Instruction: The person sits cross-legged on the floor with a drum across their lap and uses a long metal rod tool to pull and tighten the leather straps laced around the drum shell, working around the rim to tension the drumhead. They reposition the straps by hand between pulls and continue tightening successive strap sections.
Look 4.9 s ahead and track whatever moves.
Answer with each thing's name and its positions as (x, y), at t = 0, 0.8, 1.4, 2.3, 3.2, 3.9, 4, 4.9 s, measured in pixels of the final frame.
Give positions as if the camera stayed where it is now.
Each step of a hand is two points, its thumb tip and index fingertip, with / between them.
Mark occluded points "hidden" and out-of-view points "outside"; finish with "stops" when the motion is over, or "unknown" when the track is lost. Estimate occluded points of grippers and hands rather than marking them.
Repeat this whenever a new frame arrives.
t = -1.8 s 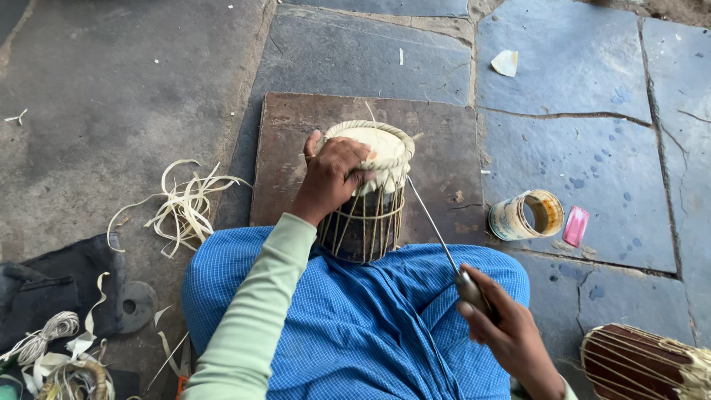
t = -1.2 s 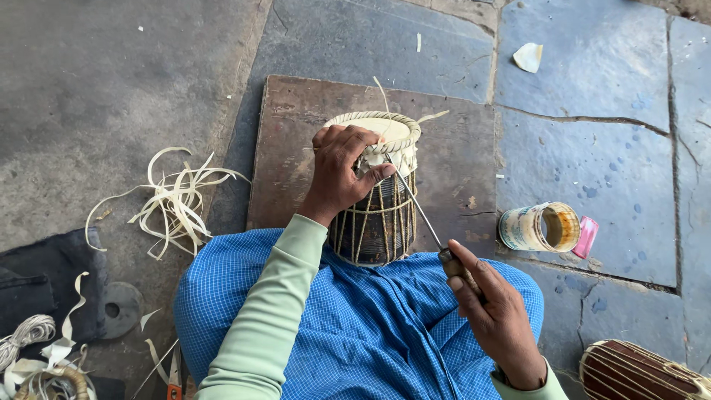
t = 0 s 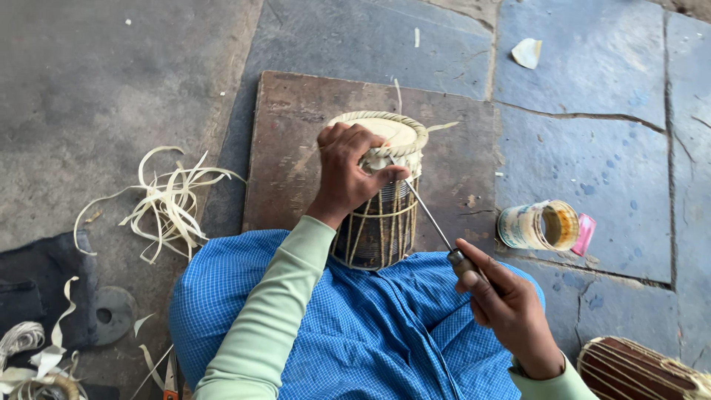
small laced drum with cream head: (378, 191) (375, 189) (371, 183) (374, 189) (378, 223) (391, 232) (390, 230) (393, 226)
long metal awl with wooden handle: (451, 251) (457, 239) (398, 242) (397, 257) (400, 310) stops
left hand: (410, 175)/(381, 151) (405, 172)/(378, 153) (396, 153)/(375, 140) (380, 162)/(382, 159) (379, 260)/(393, 257) (418, 289)/(412, 286) (413, 277)/(405, 276) (408, 258)/(397, 254)
right hand: (472, 272)/(462, 240) (481, 263)/(467, 234) (420, 257)/(393, 239) (408, 277)/(380, 256) (395, 276)/(389, 280) (414, 294)/(406, 265) (421, 293)/(420, 259) (414, 257)/(418, 249)

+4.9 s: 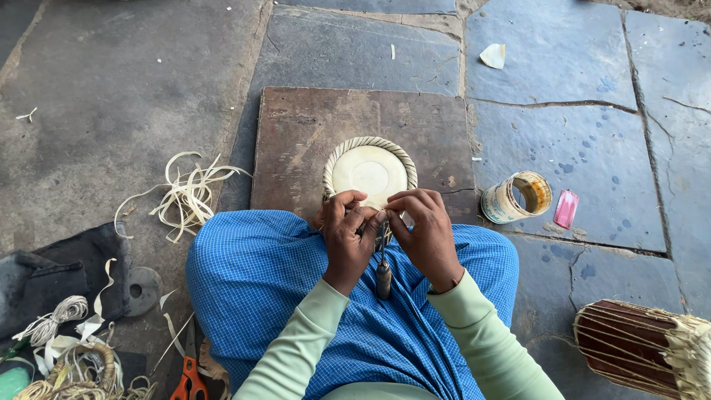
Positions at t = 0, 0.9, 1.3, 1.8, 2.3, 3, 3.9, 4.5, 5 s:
small laced drum with cream head: (370, 189) (359, 161) (363, 174) (370, 188) (374, 189) (373, 191) (375, 193) (375, 192) (379, 189)
long metal awl with wooden handle: (382, 260) (381, 202) (388, 335) (388, 335) (388, 335) (388, 335) (388, 335) (386, 338) (515, 207)
left hand: (385, 215)/(376, 214) (357, 125)/(356, 121) (366, 191)/(375, 188) (381, 231)/(390, 218) (380, 238)/(394, 209) (392, 239)/(396, 204) (387, 240)/(395, 207) (383, 224)/(380, 223) (390, 219)/(391, 215)
right hand: (389, 214)/(392, 207) (375, 238)/(387, 218) (392, 306)/(387, 288) (391, 243)/(397, 241) (393, 253)/(397, 248) (431, 261)/(437, 259) (401, 242)/(399, 261) (432, 376)/(420, 349) (583, 196)/(638, 137)

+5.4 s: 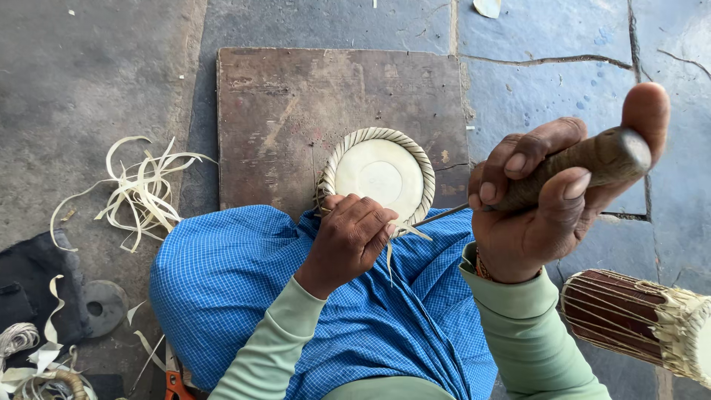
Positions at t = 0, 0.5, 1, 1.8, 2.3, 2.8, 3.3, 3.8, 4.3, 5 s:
small laced drum with cream head: (377, 184) (375, 186) (375, 187) (373, 183) (372, 177) (363, 171) (362, 166) (372, 184) (372, 184) (367, 186)
long metal awl with wooden handle: (494, 200) (445, 163) (508, 274) (502, 287) (497, 272) (468, 267) (391, 259) (378, 267) (395, 280) (395, 280)
left hand: (394, 226)/(395, 217) (390, 224)/(392, 217) (391, 246)/(396, 229) (388, 237)/(393, 226) (389, 228)/(392, 215) (379, 210)/(383, 197) (378, 196)/(386, 183) (378, 225)/(392, 223) (384, 228)/(396, 224) (399, 248)/(397, 247)
right hand: (574, 181)/(636, 125) (403, 128)/(444, 75) (553, 332)/(505, 277) (534, 332)/(505, 279) (516, 319)/(493, 271) (496, 282)/(472, 247) (391, 275)/(378, 269) (369, 283)/(370, 256) (418, 242)/(403, 241) (399, 253)/(382, 229)

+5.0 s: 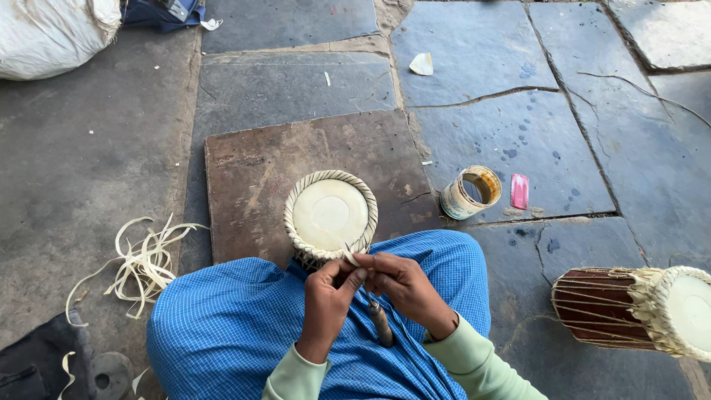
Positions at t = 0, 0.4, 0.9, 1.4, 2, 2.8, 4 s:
long metal awl with wooden handle: (373, 304) (373, 302) (368, 310) (366, 311) (371, 307) (371, 303) (373, 368)
left hand: (366, 269)/(367, 270) (356, 247)/(347, 245) (346, 241)/(339, 244) (344, 242)/(338, 247) (352, 249)/(345, 253) (347, 242)/(348, 239) (349, 255)/(358, 245)
right hand: (369, 274)/(351, 256) (354, 319)/(361, 275) (361, 331)/(352, 320) (357, 332)/(350, 320) (375, 262)/(375, 246) (358, 281)/(354, 272) (365, 266)/(371, 263)

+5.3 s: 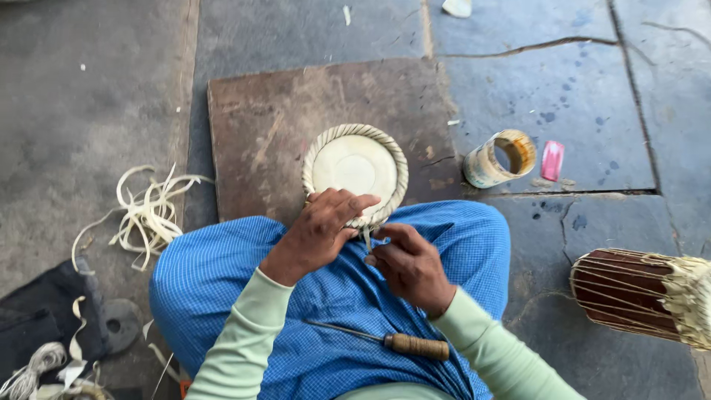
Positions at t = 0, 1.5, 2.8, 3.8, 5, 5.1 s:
long metal awl with wooden handle: (381, 339) (556, 217) (405, 103) (309, 53) (354, 155) (347, 143)
left hand: (355, 234)/(378, 196) (349, 191)/(347, 185) (357, 216)/(361, 193) (356, 212)/(354, 197) (342, 191)/(341, 188) (345, 190)/(346, 188)
right hand: (369, 257)/(376, 251) (586, 238)/(604, 227) (456, 34)/(442, 53) (266, 12)/(276, 65) (336, 76)/(326, 67) (350, 83)/(345, 62)

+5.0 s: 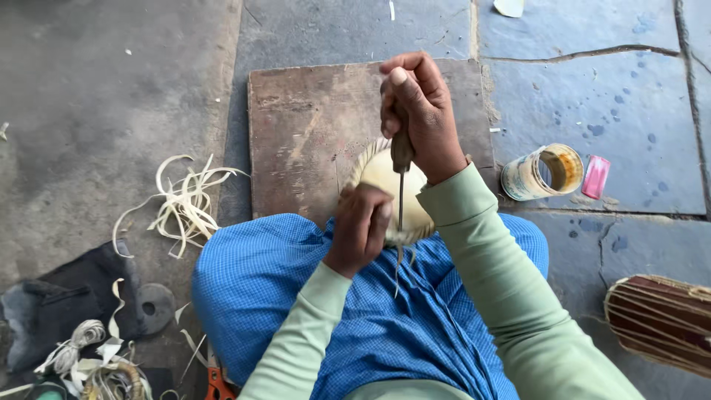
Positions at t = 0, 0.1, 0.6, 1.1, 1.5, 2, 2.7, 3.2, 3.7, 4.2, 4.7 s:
small laced drum with cream head: (389, 193) (393, 192) (396, 192) (396, 192) (396, 192) (396, 192) (396, 192) (396, 192) (396, 192) (390, 194) (404, 209)
long metal awl with wooden handle: (401, 167) (399, 157) (393, 172) (393, 172) (393, 172) (393, 172) (393, 172) (393, 172) (393, 172) (397, 166) (496, 89)
left hand: (384, 201)/(383, 198) (388, 201)/(388, 198) (399, 250)/(389, 255) (379, 243)/(372, 242) (384, 243)/(378, 240) (389, 246)/(385, 236) (386, 241)/(383, 232) (394, 244)/(388, 235) (399, 252)/(389, 242) (406, 153)/(398, 119) (422, 191)/(409, 153)
right hand: (390, 84)/(380, 74) (408, 95)/(404, 72) (390, 279)/(393, 277) (410, 259)/(413, 253) (407, 261)/(408, 254) (404, 256)/(407, 241) (403, 253)/(401, 238) (402, 249)/(400, 240) (404, 240)/(408, 240) (396, 164)/(431, 119) (583, 3)/outside

